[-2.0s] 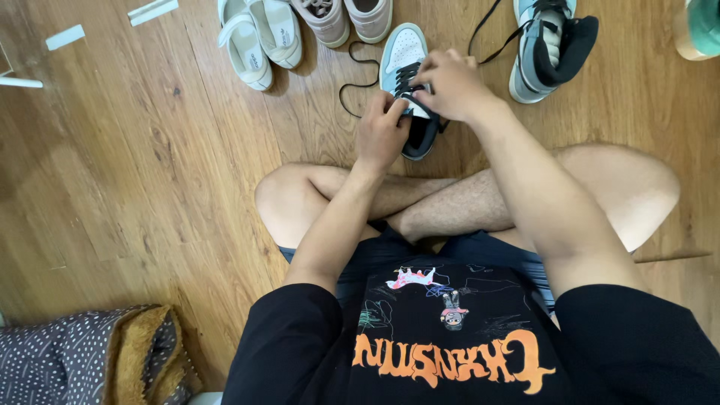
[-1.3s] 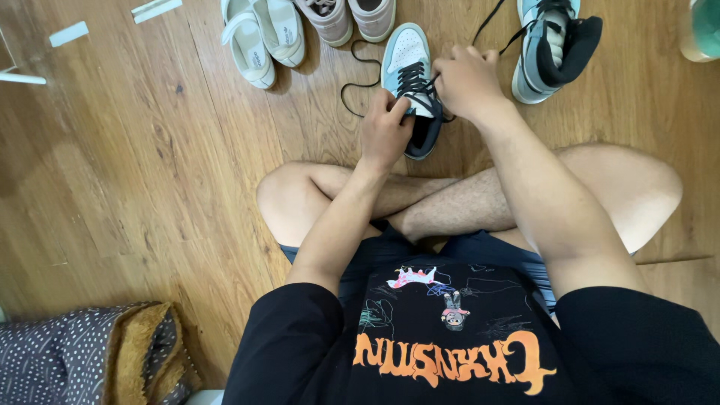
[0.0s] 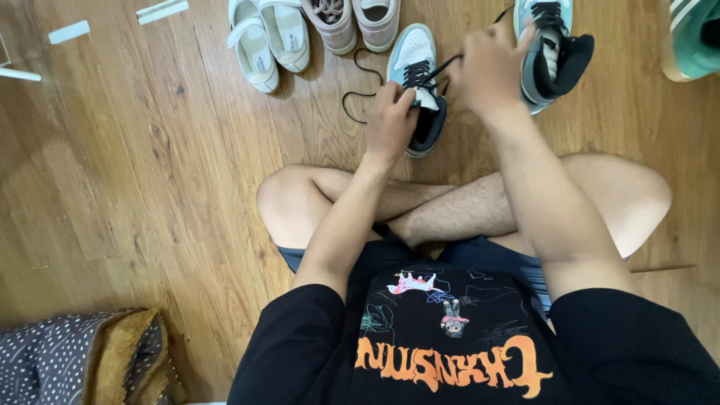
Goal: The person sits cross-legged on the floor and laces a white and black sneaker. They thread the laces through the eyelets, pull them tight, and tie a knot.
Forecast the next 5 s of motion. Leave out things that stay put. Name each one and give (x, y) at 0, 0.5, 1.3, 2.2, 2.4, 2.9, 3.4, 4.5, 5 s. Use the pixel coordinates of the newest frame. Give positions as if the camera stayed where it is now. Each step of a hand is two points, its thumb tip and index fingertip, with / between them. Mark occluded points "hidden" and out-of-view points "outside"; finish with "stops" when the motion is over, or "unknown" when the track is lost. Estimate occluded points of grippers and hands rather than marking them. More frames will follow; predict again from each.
white, blue and black high-top sneaker: (419, 90) (417, 90) (418, 90) (418, 89) (416, 92) (420, 93) (413, 94) (417, 104) (410, 104)
black shoelace: (432, 73) (421, 71) (433, 79) (428, 78) (421, 73) (433, 82) (411, 79) (429, 87) (407, 83)
left hand: (410, 107)/(411, 107) (409, 111)/(409, 109) (412, 108)/(413, 107) (414, 109)/(421, 101) (429, 64)/(419, 99) (430, 90)/(431, 89) (397, 74)/(395, 73) (430, 92)/(432, 92) (370, 25)/(384, 19)
right hand: (454, 60)/(466, 69) (428, 80)/(424, 85) (453, 53)/(457, 34) (438, 67)/(448, 70) (421, 85)/(433, 84) (424, 97)/(426, 89) (423, 107)/(422, 102) (433, 109)/(440, 81) (429, 117)/(430, 92)

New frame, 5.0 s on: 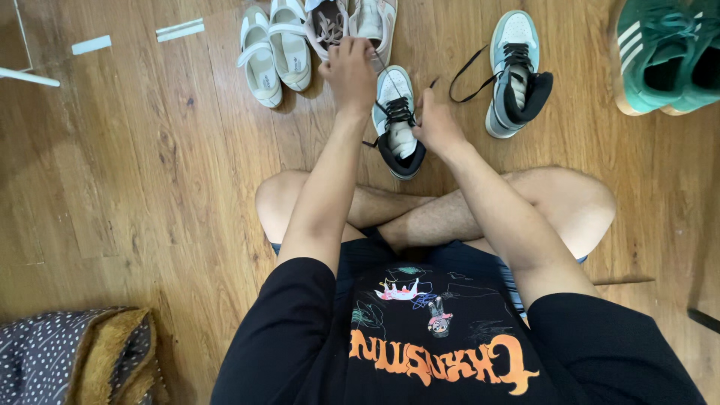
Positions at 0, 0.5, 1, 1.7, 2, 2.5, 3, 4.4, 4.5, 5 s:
black shoelace: (396, 104) (412, 112) (398, 101) (411, 111) (400, 105) (397, 110) (397, 110) (392, 104) (389, 101) (394, 106)
left hand: (364, 53)/(377, 48) (416, 107)/(416, 102) (376, 31)/(384, 34) (422, 110)/(420, 113) (421, 54)/(417, 62) (406, 131)/(392, 126) (398, 131)/(395, 127) (393, 100)/(391, 102) (367, 67)/(369, 66) (400, 116)/(392, 113)
right hand: (415, 134)/(417, 112) (417, 131)/(421, 109) (417, 134)/(420, 112) (411, 130)/(421, 109) (410, 132)/(414, 110) (407, 126)/(399, 123) (396, 120)/(401, 120) (403, 146)/(403, 114) stops

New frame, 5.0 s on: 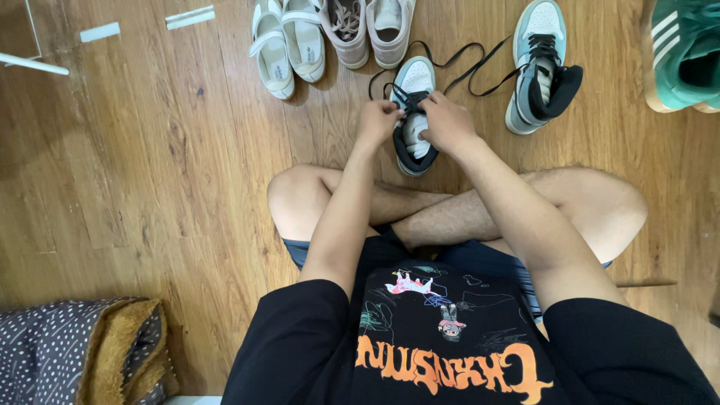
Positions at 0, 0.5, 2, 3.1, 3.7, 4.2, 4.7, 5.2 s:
black shoelace: (407, 100) (405, 100) (410, 102) (414, 104) (417, 103) (420, 103) (418, 101) (422, 94)
left hand: (414, 110)/(406, 107) (413, 102)/(395, 109) (411, 117)/(391, 114) (404, 125)/(406, 123) stops
right hand: (418, 141)/(418, 110) (420, 143)/(419, 110) (417, 113)/(423, 117) (422, 108)/(419, 103) (428, 97)/(426, 106) (432, 103)/(438, 102) (419, 106)/(430, 112) (422, 90)/(429, 93)

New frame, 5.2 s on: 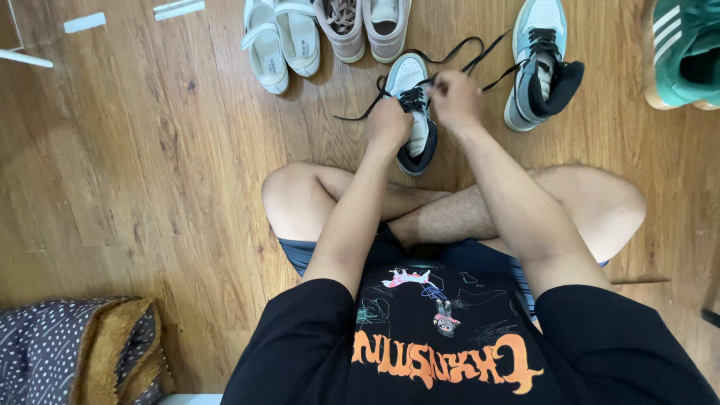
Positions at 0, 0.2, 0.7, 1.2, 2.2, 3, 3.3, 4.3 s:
black shoelace: (421, 90) (425, 81) (427, 86) (430, 91) (422, 92) (416, 96) (409, 99) (409, 103)
left hand: (407, 119)/(401, 117) (407, 120)/(400, 118) (407, 120)/(399, 119) (404, 118)/(400, 121) (404, 119)/(401, 122) (414, 93)/(415, 103) (405, 109)/(406, 104) (413, 115)/(400, 116)
right hand: (420, 85)/(428, 89) (429, 70)/(442, 77) (425, 77)/(440, 81) (409, 102)/(428, 104) (411, 111)/(434, 111) (422, 118)/(426, 116) stops

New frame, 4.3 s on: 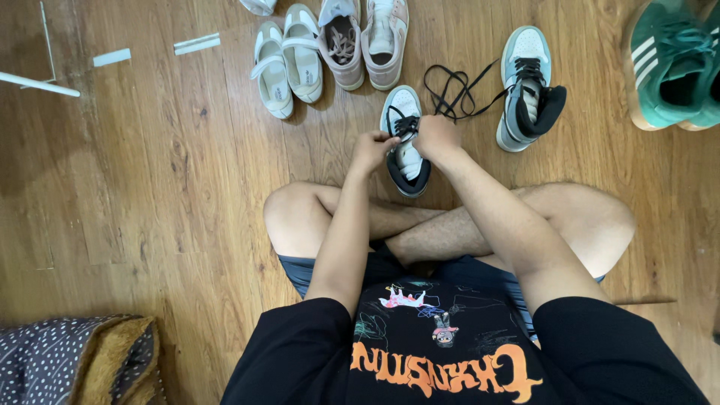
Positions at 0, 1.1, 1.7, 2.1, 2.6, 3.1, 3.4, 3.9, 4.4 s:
left hand: (409, 136)/(398, 137) (410, 124)/(399, 126) (400, 119)/(393, 126) (354, 68)/(355, 83) (408, 134)/(403, 129) (408, 126)/(403, 137) (405, 138)/(402, 136) (402, 112)/(404, 115) (414, 108)/(410, 110)

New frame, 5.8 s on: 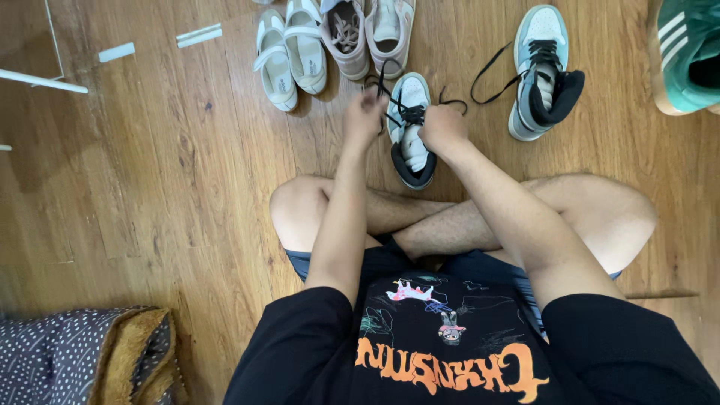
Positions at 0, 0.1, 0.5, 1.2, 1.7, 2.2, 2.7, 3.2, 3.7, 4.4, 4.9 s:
black shoelace: (397, 107) (398, 108) (395, 101) (393, 100) (387, 91) (365, 86) (368, 88) (366, 88) (366, 91) (367, 97) (369, 98)
left hand: (394, 92)/(379, 89) (412, 116)/(400, 118) (380, 65)/(378, 74) (399, 87)/(389, 85) (396, 93)/(396, 100) (423, 108)/(420, 107) (421, 107)/(417, 107) (417, 109)/(417, 108) (417, 106)/(416, 108) (420, 135)/(417, 108) (418, 135)/(418, 108)
right hand: (420, 133)/(431, 126) (422, 132)/(430, 126) (431, 131)/(430, 130) (420, 134)/(431, 127) (422, 135)/(430, 127) (410, 138)/(425, 125) (418, 135)/(425, 129) (421, 132)/(428, 127) (405, 121)/(415, 114) (408, 107)/(411, 102) (423, 88)/(421, 93)

